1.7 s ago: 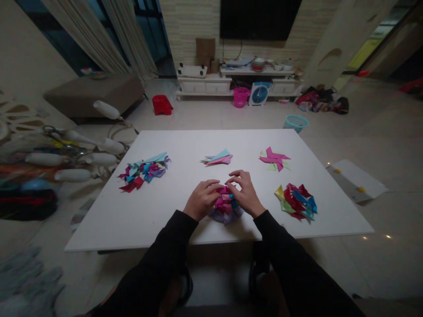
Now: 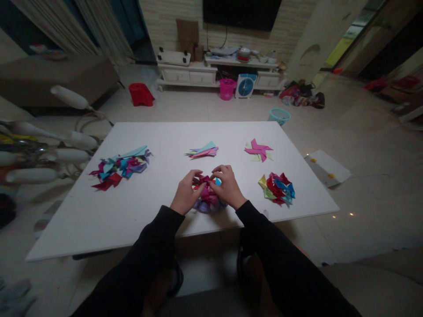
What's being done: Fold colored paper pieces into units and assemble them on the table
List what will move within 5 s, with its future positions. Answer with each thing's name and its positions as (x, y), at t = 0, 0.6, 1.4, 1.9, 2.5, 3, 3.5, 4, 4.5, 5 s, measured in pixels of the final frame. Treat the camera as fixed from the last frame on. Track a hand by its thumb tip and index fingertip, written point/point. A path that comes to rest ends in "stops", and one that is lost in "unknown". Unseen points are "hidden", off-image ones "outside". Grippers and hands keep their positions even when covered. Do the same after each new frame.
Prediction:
magenta folded paper piece: (204, 180) (261, 159) hidden hidden hidden hidden hidden hidden hidden hidden
red folded paper piece: (108, 182) (108, 182) (108, 182) (108, 182) (99, 186) (147, 190) (199, 180) (204, 181) (201, 183) (199, 175)
left hand: (205, 184)/(203, 174) (202, 182)/(204, 173) (193, 188)/(198, 179) (166, 186)/(169, 176) (133, 178)/(131, 168) (142, 180)/(142, 172) (196, 172)/(194, 169) (196, 167)/(193, 162) (192, 169)/(191, 164) (188, 168)/(188, 163)
right hand: (210, 181)/(209, 183) (262, 161)/(262, 162) (265, 170)/(264, 168) (146, 195)/(142, 190) (89, 198)/(90, 194) (141, 197)/(140, 192) (199, 173)/(197, 171) (216, 177)/(213, 173) (202, 185)/(200, 175) (202, 173)/(198, 171)

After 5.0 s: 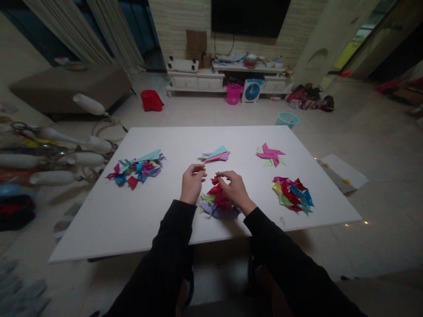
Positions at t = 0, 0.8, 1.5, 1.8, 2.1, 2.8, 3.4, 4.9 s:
red folded paper piece: (216, 180) (216, 177) (218, 177) (216, 177) (215, 178) (217, 178) (216, 178) (305, 186)
left hand: (205, 173)/(205, 167) (215, 173)/(215, 172) (218, 175)/(218, 175) (216, 176)/(219, 177) (217, 178)/(220, 178) (217, 178)/(220, 178) (218, 178)/(219, 176) (218, 178)/(218, 174)
right hand: (219, 178)/(214, 176) (224, 175)/(222, 173) (221, 180)/(218, 178) (221, 179)/(219, 181) (221, 181)/(219, 183) (219, 182)/(218, 183) (219, 182)/(219, 184) (309, 184)/(309, 185)

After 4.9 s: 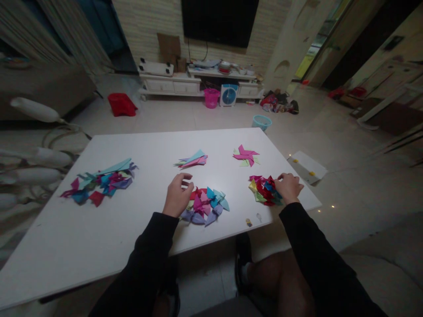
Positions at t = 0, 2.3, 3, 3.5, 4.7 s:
dark red folded paper piece: (96, 198) (104, 196) (223, 255) outside (303, 210)
left hand: (192, 183)/(193, 179) (122, 191)/(119, 190) (210, 261)/(218, 258) outside/(244, 315) (225, 256)/(238, 252)
right hand: (278, 180)/(278, 181) (215, 185)/(215, 188) (231, 254)/(225, 250) (254, 313)/outside (304, 210)/(304, 212)

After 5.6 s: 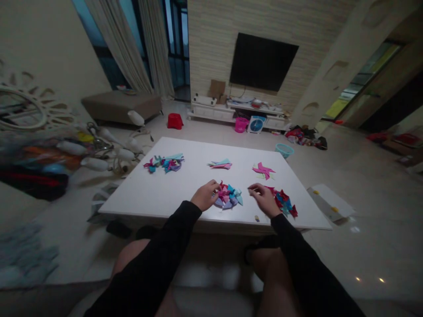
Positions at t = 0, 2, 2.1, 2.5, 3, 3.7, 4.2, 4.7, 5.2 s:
blue folded paper piece: hidden (174, 166) (181, 167) (232, 192) (231, 190) (230, 192) (228, 194) (233, 191) (287, 201)
left hand: (217, 195)/(221, 194) (174, 172)/(174, 170) (182, 174)/(182, 172) (226, 196)/(228, 196) (224, 192)/(227, 193) (225, 194)/(226, 197) (225, 194)/(227, 196) (226, 185)/(227, 183) (221, 184)/(222, 183)
right hand: (250, 192)/(249, 192) (213, 217)/(211, 217) (216, 211)/(214, 211) (241, 193)/(239, 193) (236, 193)/(234, 192) (231, 196)/(230, 196) (227, 198)/(227, 198) (235, 194)/(234, 196) (291, 200)/(291, 201)

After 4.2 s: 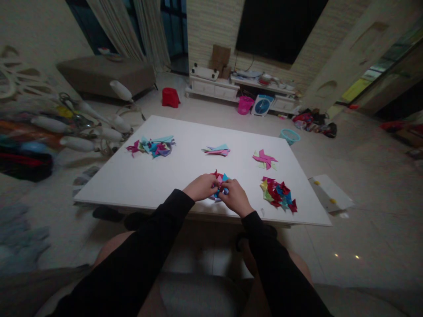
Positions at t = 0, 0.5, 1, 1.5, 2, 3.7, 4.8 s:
blue folded paper piece: (221, 187) (227, 184) (288, 196) (299, 192) (290, 197) hidden hidden
pink folded paper piece: hidden hidden hidden hidden hidden (160, 151) (217, 171)
left hand: (217, 188)/(220, 190) (218, 179)/(221, 176) (211, 177)/(213, 175) (216, 179)/(218, 178) (212, 180)/(215, 180) (164, 148)/(164, 152) (214, 175)/(216, 174)
right hand: (220, 191)/(219, 192) (228, 189)/(227, 190) (293, 196)/(293, 197) (302, 194)/(301, 195) (298, 188)/(298, 189) (167, 152)/(168, 154) (223, 177)/(228, 167)

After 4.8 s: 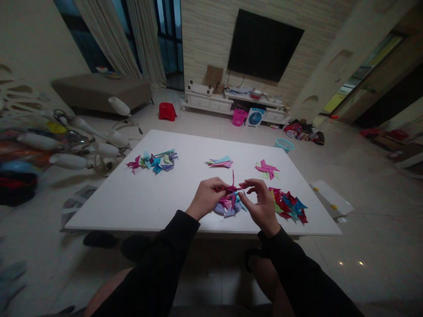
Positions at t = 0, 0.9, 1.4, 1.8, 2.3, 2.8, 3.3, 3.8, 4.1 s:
pink folded paper piece: (233, 187) (236, 189) (237, 189) (235, 187) (241, 188) (236, 194) (232, 197) (230, 201) (229, 201)
left hand: (230, 191)/(233, 190) (239, 193)/(237, 186) (239, 191)/(236, 189) (238, 189)/(235, 187) (240, 195)/(237, 191) (234, 187)/(229, 183) (232, 188)/(228, 182) (230, 185)/(226, 179) (230, 185)/(226, 180)
right hand: (240, 194)/(245, 182) (243, 189)/(243, 191) (242, 189)/(242, 191) (245, 188)/(244, 186) (241, 191)/(246, 185) (238, 197)/(243, 184) (240, 198)/(233, 193) (236, 201)/(232, 199) (234, 203)/(231, 199)

